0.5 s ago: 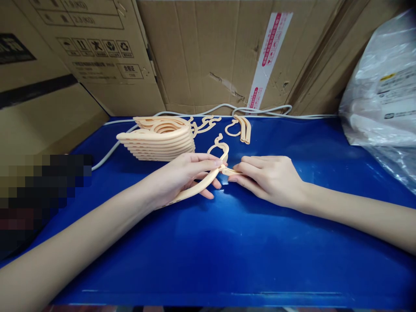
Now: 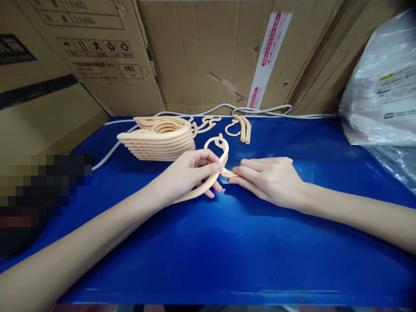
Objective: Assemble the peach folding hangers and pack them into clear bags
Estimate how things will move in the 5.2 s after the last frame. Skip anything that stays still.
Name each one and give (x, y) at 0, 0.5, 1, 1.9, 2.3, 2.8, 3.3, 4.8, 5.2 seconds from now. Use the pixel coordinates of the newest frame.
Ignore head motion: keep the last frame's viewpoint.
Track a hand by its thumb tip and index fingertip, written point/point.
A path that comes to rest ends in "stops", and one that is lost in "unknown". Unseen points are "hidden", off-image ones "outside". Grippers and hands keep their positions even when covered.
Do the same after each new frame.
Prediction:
peach hanger arm with hook: (205, 187) (206, 187) (208, 186) (211, 178) (221, 187) (235, 192) (249, 184) (234, 185) (234, 184)
peach curved hanger arm: (230, 174) (231, 175) (241, 178) (231, 147) (238, 163) (234, 152) (243, 144) (242, 151) (257, 141)
small peach hanger clip: (220, 144) (220, 144) (220, 144) (220, 144) (220, 144) (220, 144) (208, 145) (208, 163) (205, 154)
left hand: (228, 166)/(222, 171) (228, 166)/(223, 171) (229, 168)/(227, 173) (231, 179)/(224, 185) (234, 190)/(234, 180) (238, 199)/(246, 183) (227, 172)/(221, 157) (207, 166)/(212, 161) (204, 159)/(209, 156)
right hand: (231, 180)/(238, 177) (231, 180)/(242, 182) (233, 181)/(237, 176) (231, 171)/(241, 160) (234, 159)/(235, 163) (238, 160)/(233, 148) (248, 151)/(243, 140) (228, 191)/(231, 187) (231, 192)/(230, 186)

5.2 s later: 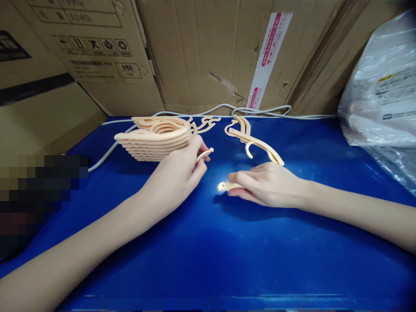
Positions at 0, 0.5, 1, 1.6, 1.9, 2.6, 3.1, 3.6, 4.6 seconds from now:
peach hanger arm with hook: (234, 185) (230, 184) (228, 185) (237, 173) (237, 171) (238, 173) (235, 177) (235, 175) (233, 178)
peach curved hanger arm: (257, 142) (256, 146) (251, 142) (248, 146) (249, 141) (249, 143) (246, 144) (246, 145) (240, 152)
small peach hanger clip: (204, 155) (210, 158) (206, 161) (211, 162) (215, 165) (214, 172) (214, 177) (212, 174) hidden
left hand: (204, 160)/(209, 157) (220, 160)/(208, 163) (213, 161)/(202, 170) (211, 162)/(200, 176) (214, 166)/(204, 181) (218, 179)/(206, 183) (223, 183)/(206, 186) (221, 180)/(204, 183) (220, 182)/(202, 182)
right hand: (231, 194)/(230, 187) (233, 190)/(224, 182) (232, 189)/(216, 177) (230, 179)/(229, 175) (231, 177)/(228, 173) (232, 179)/(226, 173) (231, 183)/(224, 176) (231, 181)/(224, 177) (231, 186)/(227, 186)

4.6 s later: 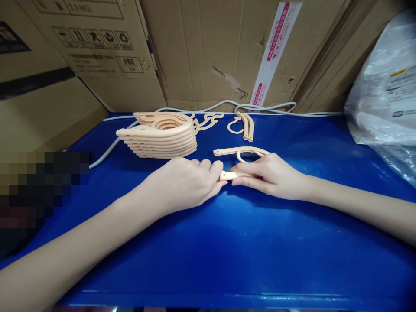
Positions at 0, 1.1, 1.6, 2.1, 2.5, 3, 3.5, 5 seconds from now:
peach hanger arm with hook: (237, 176) (237, 175) (237, 174) (237, 175) (241, 173) (244, 168) (247, 177) (236, 180)
peach curved hanger arm: (244, 149) (246, 146) (245, 146) (245, 146) (246, 142) (240, 139) (237, 138) (250, 137)
small peach hanger clip: hidden (216, 174) (216, 175) (216, 180) (215, 177) (207, 172) (210, 183) (232, 173)
left hand: (223, 179)/(205, 179) (220, 179)/(205, 182) (219, 179)/(207, 181) (223, 185)/(208, 179) (222, 180)/(208, 183) (215, 174)/(203, 177) (207, 187)/(208, 188) (218, 189)/(214, 184)
right hand: (235, 183)/(230, 183) (236, 182)/(226, 177) (235, 181)/(227, 178) (235, 181)/(229, 179) (235, 181)/(225, 172) (250, 141)/(244, 151) (244, 146)/(240, 155) (246, 147)/(238, 139)

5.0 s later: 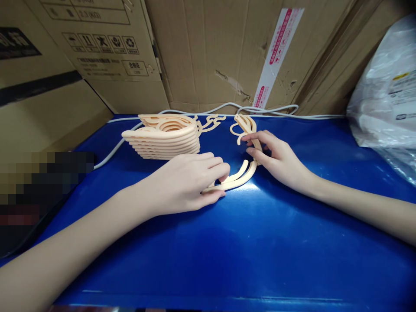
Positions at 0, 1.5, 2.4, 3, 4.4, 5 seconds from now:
peach hanger arm with hook: (239, 182) (240, 181) (210, 185) (212, 167) (224, 183) (227, 187)
peach curved hanger arm: (254, 139) (234, 149) (232, 177) (222, 190) (231, 202) (233, 205)
small peach hanger clip: (235, 175) (221, 167) (219, 161) (223, 163) (232, 181) (236, 184)
small peach hanger clip: hidden hidden hidden hidden (217, 145) (225, 155)
small peach hanger clip: hidden hidden hidden hidden (216, 130) (224, 142)
left hand: (221, 190)/(217, 185) (212, 169)/(212, 169) (220, 172)/(218, 155) (207, 167)/(214, 168) (215, 181)/(219, 184) (219, 186)/(221, 187)
right hand: (249, 149)/(241, 141) (242, 163)/(234, 160) (237, 188)/(227, 174) (238, 182)/(238, 181) (224, 144)/(214, 147) (228, 157)/(226, 151)

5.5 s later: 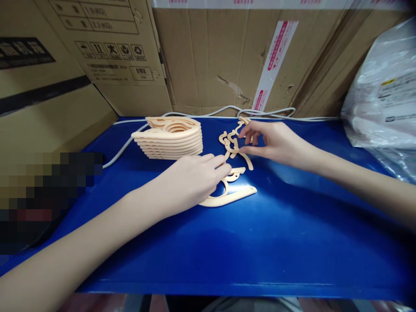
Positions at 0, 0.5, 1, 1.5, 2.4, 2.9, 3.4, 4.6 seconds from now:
peach hanger arm with hook: (225, 182) (224, 181) (231, 173) (237, 164) (243, 160) (244, 158) hidden (237, 159)
peach curved hanger arm: (230, 198) (228, 196) (230, 195) (239, 186) (240, 178) (241, 177) (240, 175) (236, 181)
small peach hanger clip: (242, 154) (237, 152) (256, 166) (255, 169) (260, 169) (260, 164) (259, 164) (261, 171)
left hand: (214, 177)/(219, 178) (212, 176)/(217, 178) (241, 198)/(235, 186) (244, 190)/(235, 188) (249, 184)/(236, 185) (253, 179)/(237, 183) (253, 177)/(238, 181) (248, 191)/(238, 184)
right hand: (240, 150)/(240, 140) (231, 147)/(234, 150) (257, 170)/(259, 175) (255, 173)/(249, 175) (259, 173)/(255, 177) (262, 168)/(256, 172) (262, 168)/(256, 171) (255, 177)/(247, 176)

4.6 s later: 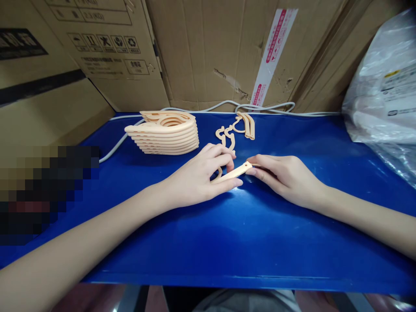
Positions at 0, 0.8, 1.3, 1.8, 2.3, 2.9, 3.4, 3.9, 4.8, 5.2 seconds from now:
peach hanger arm with hook: (231, 153) (234, 152) (237, 153) (237, 152) (237, 153) (239, 153) (240, 152) (242, 153) stops
peach curved hanger arm: (230, 176) (236, 173) (237, 174) (238, 174) (237, 175) (235, 176) (234, 177) (238, 177) stops
small peach hanger clip: (255, 166) (256, 165) (257, 167) (258, 168) (257, 169) (254, 171) (254, 170) (261, 170) (258, 174) (256, 174)
left hand: (242, 185)/(232, 178) (243, 181)/(239, 176) (244, 180)/(236, 181) (243, 180)/(229, 184) stops
right hand: (249, 171)/(242, 171) (248, 173)/(241, 172) (249, 173)/(244, 175) (250, 174)/(249, 177) (251, 174)/(253, 174) (249, 175)/(253, 180) (248, 175)/(257, 183) (250, 177)/(253, 183) (252, 180)/(255, 178) (252, 177)/(258, 175)

